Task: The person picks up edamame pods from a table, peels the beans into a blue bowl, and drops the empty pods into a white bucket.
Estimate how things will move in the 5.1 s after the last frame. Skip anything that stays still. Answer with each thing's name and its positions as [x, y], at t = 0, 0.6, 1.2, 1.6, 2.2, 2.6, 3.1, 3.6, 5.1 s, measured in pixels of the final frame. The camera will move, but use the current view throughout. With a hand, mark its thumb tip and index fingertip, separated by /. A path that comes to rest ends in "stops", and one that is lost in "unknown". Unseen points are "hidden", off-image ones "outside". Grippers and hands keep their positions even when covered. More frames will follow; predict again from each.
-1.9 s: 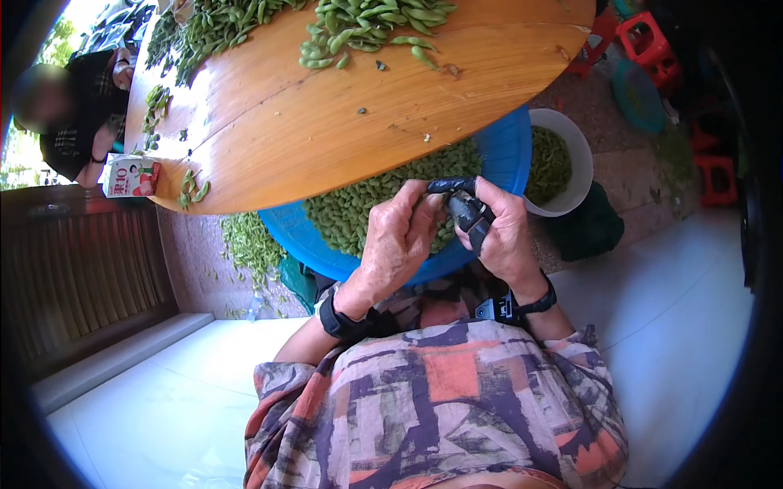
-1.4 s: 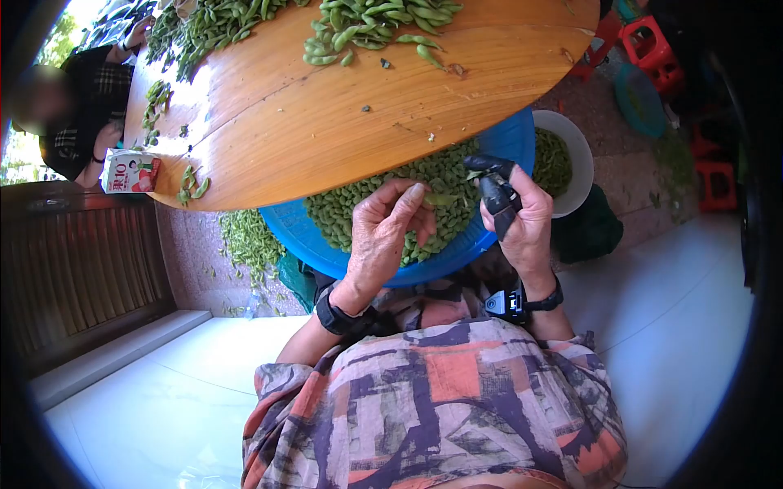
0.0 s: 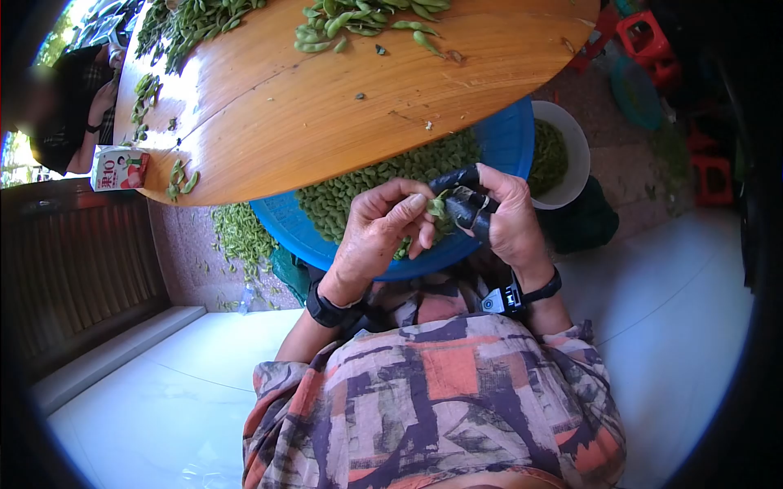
green edamame pod: [438, 208] [428, 192] [429, 187] [433, 184] [433, 183] [552, 156] hidden hidden hidden
short dark green pod piece: [380, 50] [380, 50] [380, 50] [380, 50] [380, 50] [380, 50] [380, 50] hidden [420, 165]
left hand: [419, 194]/[431, 199] [412, 197]/[420, 189] [427, 188]/[436, 211] [422, 195]/[434, 181] [424, 195]/[436, 173] [423, 226]/[437, 216] [480, 182]/[471, 95] [429, 106]/[390, 47] [414, 179]/[411, 170]
right hand: [452, 202]/[446, 189] [455, 201]/[449, 182] [448, 195]/[442, 174] [445, 202]/[443, 177] [454, 193]/[448, 167] [590, 181]/[564, 161] [602, 180]/[602, 162] [590, 178]/[589, 162] [487, 189]/[459, 180]

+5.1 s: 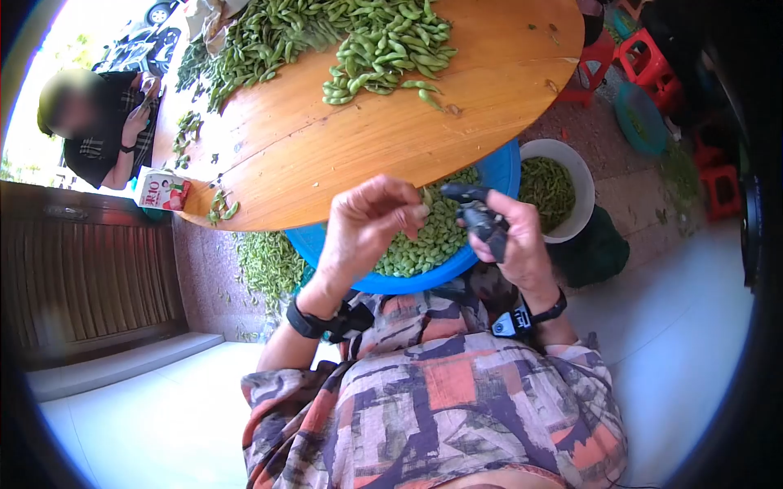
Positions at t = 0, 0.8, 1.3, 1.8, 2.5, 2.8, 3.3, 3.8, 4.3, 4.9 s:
blue plastic bowl: [403, 213] [403, 213] [403, 213] [403, 213] [411, 217] [414, 228] [408, 231] stops
short dark green pod piece: [425, 199] [432, 221] [439, 238] hidden hidden hidden hidden hidden hidden hidden
green edamame pod: [428, 98] [428, 98] [428, 98] [428, 98] [428, 98] [428, 98] [438, 85] [453, 202] [437, 221] [436, 233]
left hand: [420, 210]/[417, 204] [429, 227]/[409, 213] [431, 237]/[416, 222] [423, 229]/[424, 214] [443, 291]/[440, 282] [422, 327]/[419, 318] [417, 100]/[436, 90] [434, 223]/[450, 204] [428, 234]/[424, 224] [423, 240]/[423, 218]
right hand: [478, 217]/[457, 211] [452, 231]/[441, 234] [456, 247]/[440, 229] [475, 223]/[466, 194] [579, 205]/[579, 184] [589, 189]/[590, 178] [572, 181]/[571, 169] [472, 226]/[462, 221] [457, 237]/[442, 239] [457, 253]/[438, 240]

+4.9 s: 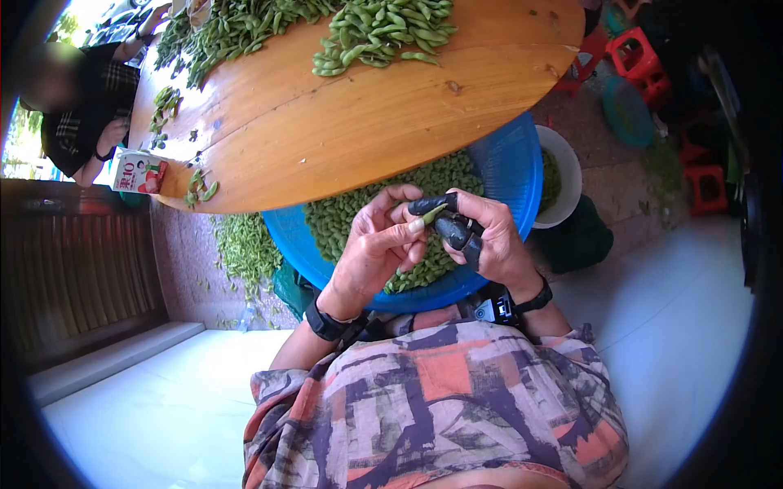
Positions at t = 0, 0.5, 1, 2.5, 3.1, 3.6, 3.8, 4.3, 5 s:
green edamame pod: hidden hidden hidden [325, 66] [420, 156] [426, 204] [431, 221] [429, 216] [421, 197]
left hand: [419, 222]/[418, 198] [412, 216]/[419, 224] [430, 230]/[415, 233] [314, 77]/[318, 68] [404, 170]/[402, 164] [421, 216]/[410, 219] [419, 228]/[414, 207] [427, 226]/[428, 210] [419, 206]/[435, 180]
right hand: [453, 237]/[434, 223] [457, 242]/[441, 221] [447, 238]/[439, 225] [582, 198]/[581, 161] [458, 195]/[441, 189] [444, 214]/[433, 214] [456, 217]/[441, 226] [456, 235]/[455, 227] [444, 235]/[438, 205]

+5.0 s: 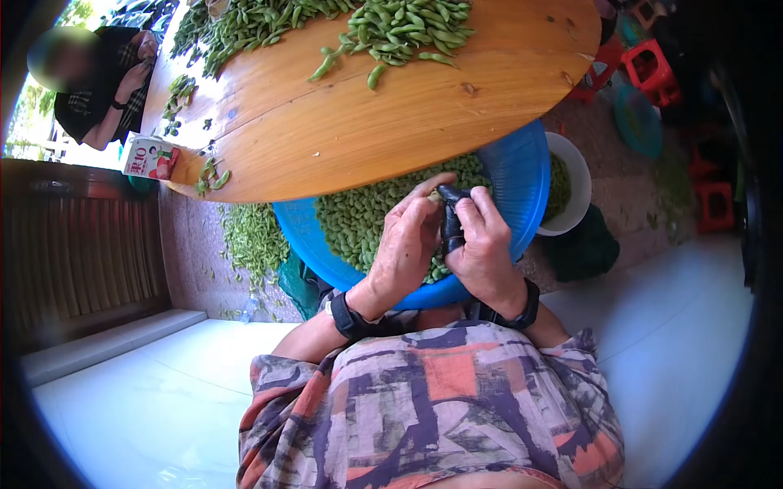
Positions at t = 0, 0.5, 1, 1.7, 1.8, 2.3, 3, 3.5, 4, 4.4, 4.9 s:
green edamame pod: [434, 197] [431, 201] [449, 197] [449, 194] [453, 192] hidden hidden hidden hidden hidden hidden
green edamame pod: [374, 77] [374, 77] [374, 77] [374, 77] [374, 77] [374, 77] [451, 177] [451, 204] [451, 203] [442, 211] [438, 209]
left hand: [432, 205]/[449, 180] [432, 200]/[451, 188] [439, 197]/[444, 204] [440, 205]/[447, 223] [443, 207]/[453, 220] [385, 97]/[383, 85] [449, 181]/[454, 186] [440, 195]/[449, 207] [450, 213]/[448, 207] [438, 198]/[439, 228] [434, 208]/[442, 214]
right hand: [455, 235]/[451, 205] [454, 238]/[444, 199] [470, 206]/[458, 206] [465, 206]/[450, 200] [476, 198]/[454, 195] [608, 194]/[608, 172] [491, 195]/[472, 192] [486, 201]/[475, 214] [472, 220]/[466, 210] [475, 229]/[463, 205] [465, 229]/[458, 206]

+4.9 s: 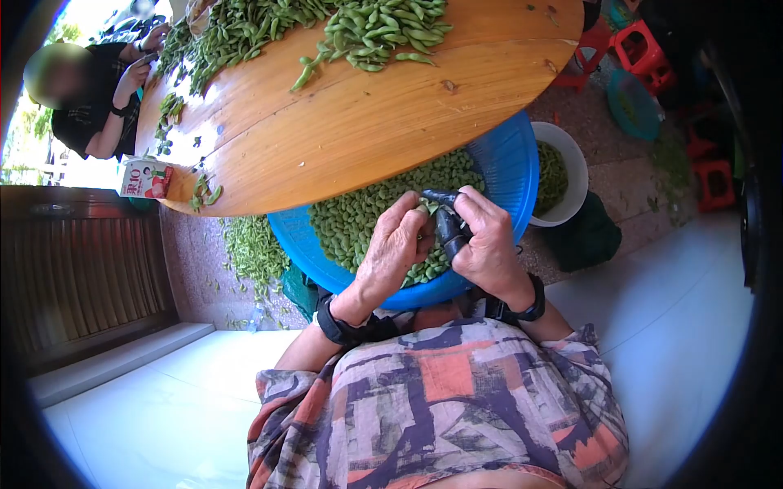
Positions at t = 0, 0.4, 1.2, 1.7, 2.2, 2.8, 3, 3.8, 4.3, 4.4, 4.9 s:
green edamame pod: [427, 209] [466, 192] hidden hidden hidden hidden hidden hidden hidden hidden hidden
green edamame pod: [414, 57] [414, 57] [447, 84] [435, 186] [440, 189] [438, 201] [440, 199] [439, 206] [428, 212] stops
left hand: [421, 209]/[430, 214] [432, 223]/[442, 222] [433, 84]/[434, 83] [425, 192]/[423, 193] [427, 197]/[425, 200] [424, 196]/[434, 212] [423, 195]/[431, 209] [432, 215]/[422, 217] [418, 200]/[428, 228] [423, 204]/[433, 228] [423, 216]/[432, 223]
right hand: [454, 227]/[444, 205] [489, 210]/[488, 202] [542, 169]/[536, 148] [461, 200]/[450, 207] [463, 200]/[446, 204] [462, 207]/[447, 206] [461, 211]/[456, 222] [455, 222]/[451, 222] [452, 232]/[447, 230] [451, 224]/[447, 217] [453, 224]/[446, 205]

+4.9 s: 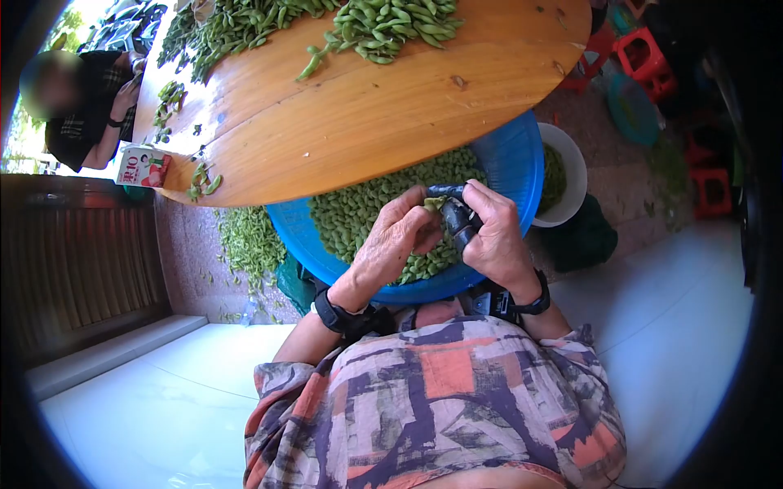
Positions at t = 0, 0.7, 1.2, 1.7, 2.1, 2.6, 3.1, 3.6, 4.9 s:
green edamame pod: [434, 203] [591, 152] hidden hidden hidden hidden hidden hidden hidden
green edamame pod: [310, 67] [310, 67] [308, 69] [371, 98] [444, 180] [448, 202] [446, 203] [446, 211] [448, 201]
left hand: [430, 211]/[438, 218] [372, 144]/[378, 137] [303, 74]/[298, 67] [362, 112]/[364, 100] [437, 198]/[431, 196] [437, 209]/[424, 192] [437, 212]/[421, 190] [450, 216]/[445, 191] [440, 216]/[435, 207]
right hand: [459, 220]/[453, 201] [604, 197]/[598, 162] [560, 173]/[555, 149] [494, 182]/[480, 154] [471, 204]/[455, 209] [470, 216]/[466, 221] [466, 213]/[465, 222] [467, 220]/[466, 211] [472, 214]/[450, 210]

